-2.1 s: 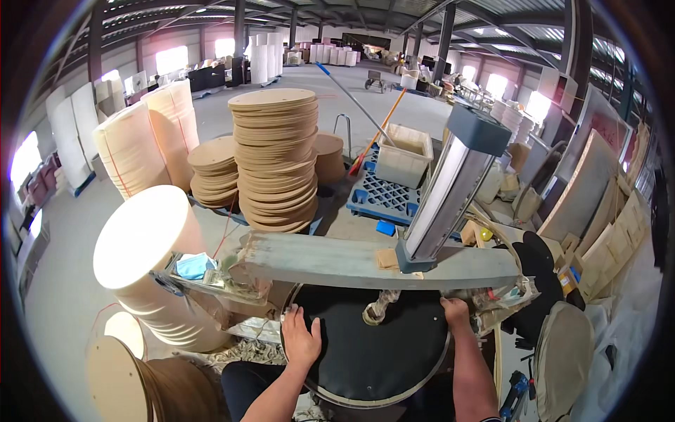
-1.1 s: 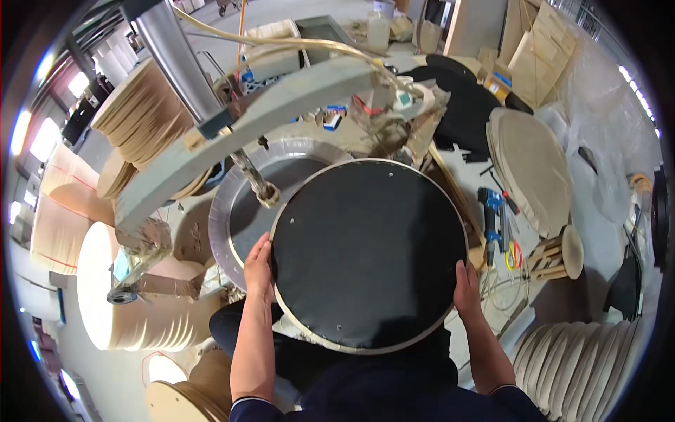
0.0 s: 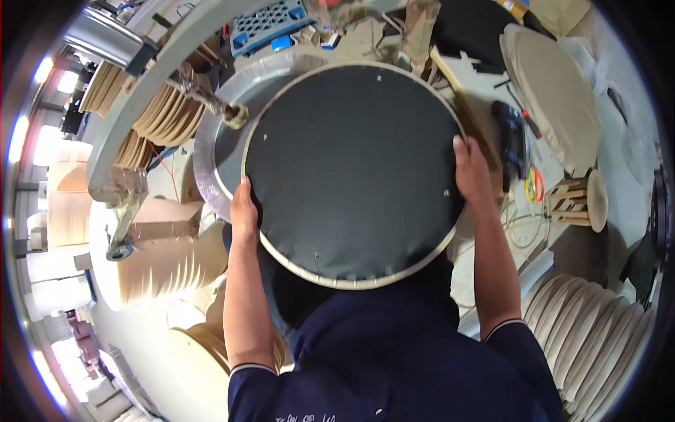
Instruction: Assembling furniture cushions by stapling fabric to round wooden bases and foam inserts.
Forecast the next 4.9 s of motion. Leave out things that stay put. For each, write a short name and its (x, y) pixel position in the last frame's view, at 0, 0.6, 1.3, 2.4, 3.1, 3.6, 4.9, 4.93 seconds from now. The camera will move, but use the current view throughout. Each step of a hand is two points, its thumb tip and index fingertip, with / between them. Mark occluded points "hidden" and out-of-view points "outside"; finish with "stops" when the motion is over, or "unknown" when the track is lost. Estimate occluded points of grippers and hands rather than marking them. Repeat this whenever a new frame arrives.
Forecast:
round beige cushion with black backing: (354, 174) (354, 174) (370, 179) (411, 203) (390, 189) (393, 191) (400, 195) (401, 195)
left hand: (243, 178)/(258, 182) (247, 189)/(262, 187) (343, 133)/(363, 140) (256, 114)/(281, 96) (294, 139)/(303, 141) (291, 143)/(303, 144) (283, 147)/(297, 145) (283, 147)/(296, 145)
right hand: (459, 138)/(461, 138) (459, 148)/(456, 160) (444, 164)/(435, 176) (531, 202)/(525, 179) (464, 149)/(490, 136) (297, 182)/(304, 134) (446, 250)/(485, 246) (443, 252)/(485, 248)

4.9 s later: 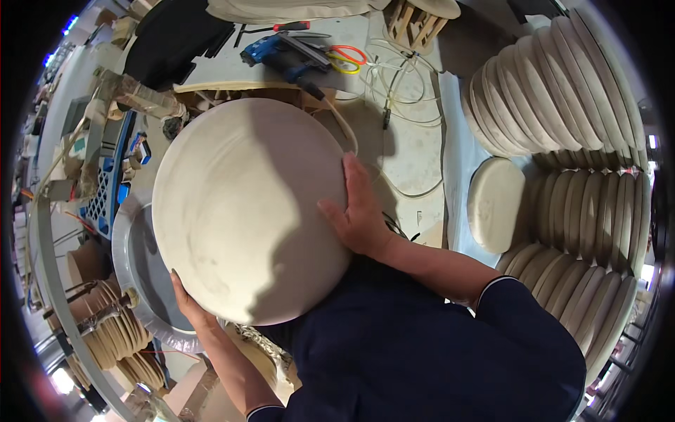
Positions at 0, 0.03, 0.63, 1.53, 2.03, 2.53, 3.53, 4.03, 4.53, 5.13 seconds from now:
round beige cushion with black backing: (254, 211) (263, 207) (407, 147) (558, 206) (517, 206) (510, 212) (511, 206) (517, 197) (517, 197) hidden
round beige fabric sheet: (290, 6) (290, 6) (290, 6) (290, 6) (290, 6) (290, 6) (290, 6) (290, 6) (290, 6) outside
left hand: (173, 275)/(182, 259) (173, 274)/(182, 259) (162, 269)/(145, 231) (328, 163)/(323, 131) (319, 174)/(317, 151) (317, 173)/(316, 154) (325, 179)/(326, 160) (350, 187)/(349, 172) (226, 267)/(222, 258) (239, 277)/(216, 275)
right hand: (323, 203)/(350, 156) (324, 206)/(352, 158) (385, 158)/(355, 156) (582, 221)/(581, 221) (475, 221)/(481, 210) (469, 245)/(464, 250) (479, 247)/(475, 244) (449, 216)/(446, 216) (388, 80)/(386, 84) (304, 11)/(303, 5)

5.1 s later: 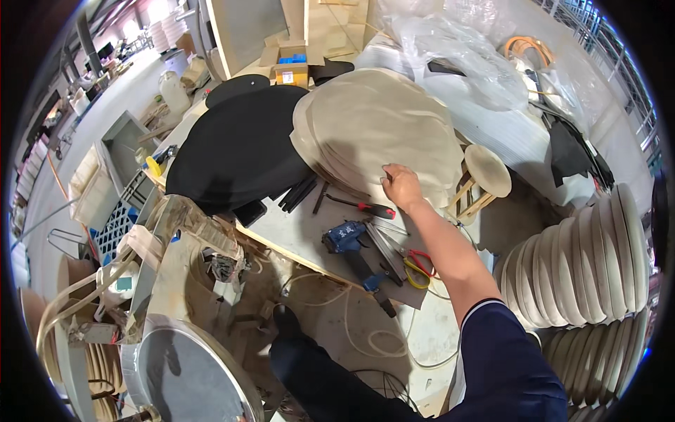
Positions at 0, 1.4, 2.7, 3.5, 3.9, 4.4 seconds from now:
round beige fabric sheet: (378, 135) (291, 389) (107, 421) (225, 397) (208, 375) (214, 380)
left hand: outside/(242, 420) outside unknown

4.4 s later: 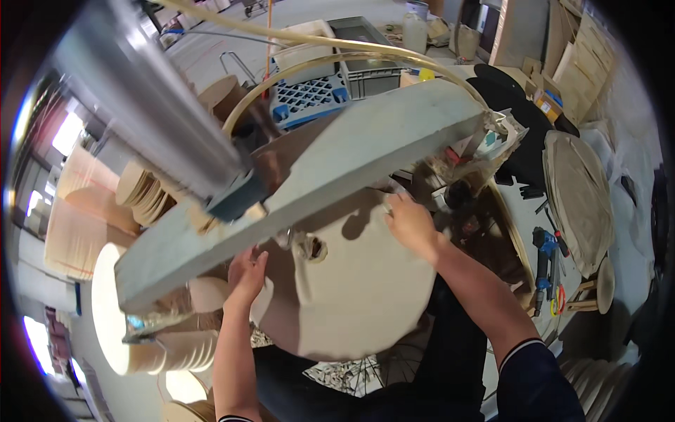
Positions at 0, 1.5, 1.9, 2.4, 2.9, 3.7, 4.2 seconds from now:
left hand: (263, 259)/(254, 250) (231, 266)/(227, 262) (235, 312)/(252, 304) (249, 321)/(259, 314) (252, 314)/(260, 306) (255, 323)/(268, 311) (239, 331)/(254, 318)
right hand: (388, 216)/(393, 203) (408, 200)/(409, 202) (430, 239)/(417, 251) (427, 240)/(421, 243) (422, 244)/(414, 251) (436, 244)/(424, 251) (436, 240)/(421, 248)

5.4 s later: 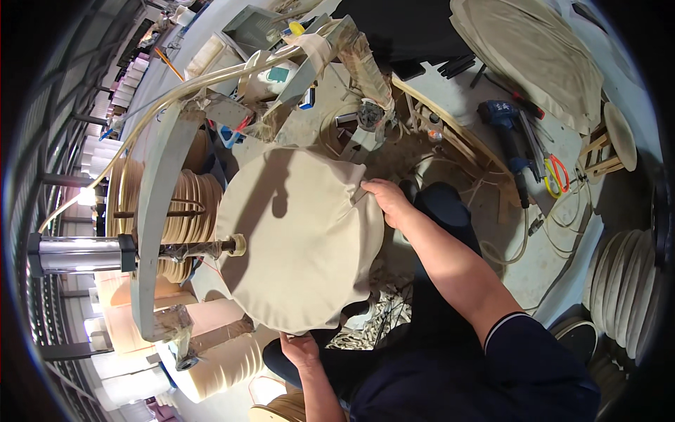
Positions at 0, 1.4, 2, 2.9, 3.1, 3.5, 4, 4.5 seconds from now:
round beige fabric sheet: (298, 239) (307, 228) (292, 240) stops
white round foam disc: (177, 371) (177, 371) (177, 371) (170, 358) (154, 369) outside (283, 400) (285, 322)
left hand: (277, 329)/(282, 316) (274, 306)/(279, 298) (240, 355)/(234, 356) (196, 367)/(183, 365) (191, 400)/(184, 400) outside outside (259, 389)/(259, 378)
right hand: (362, 181)/(359, 190) (386, 174)/(377, 178) (419, 125)/(422, 115) (410, 164)/(414, 149) (402, 156)/(406, 141) (420, 149)/(422, 133) (312, 358)/(298, 334) (330, 274)/(333, 249)

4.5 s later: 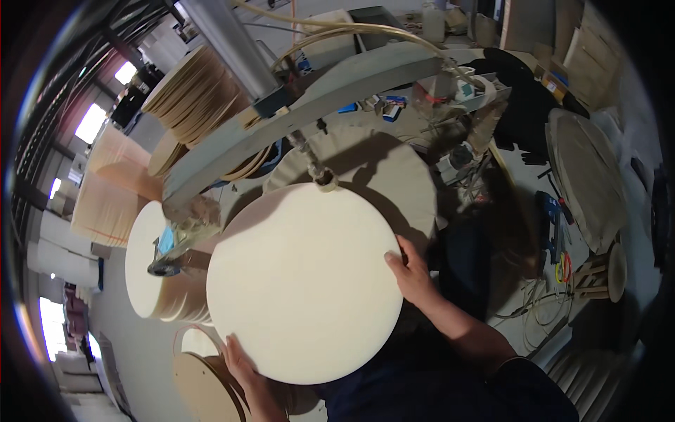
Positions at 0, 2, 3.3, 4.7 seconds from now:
round beige fabric sheet: (369, 179) (352, 298) (355, 300) (407, 278)
white round foam disc: (305, 283) (350, 206) stops
left hand: (229, 339)/(231, 328) (275, 285)/(284, 280) (317, 297)/(316, 288) (372, 286)/(377, 261)
right hand: (388, 254)/(394, 237) (423, 258)/(408, 267) (402, 287)/(400, 286) (399, 290)/(391, 291)

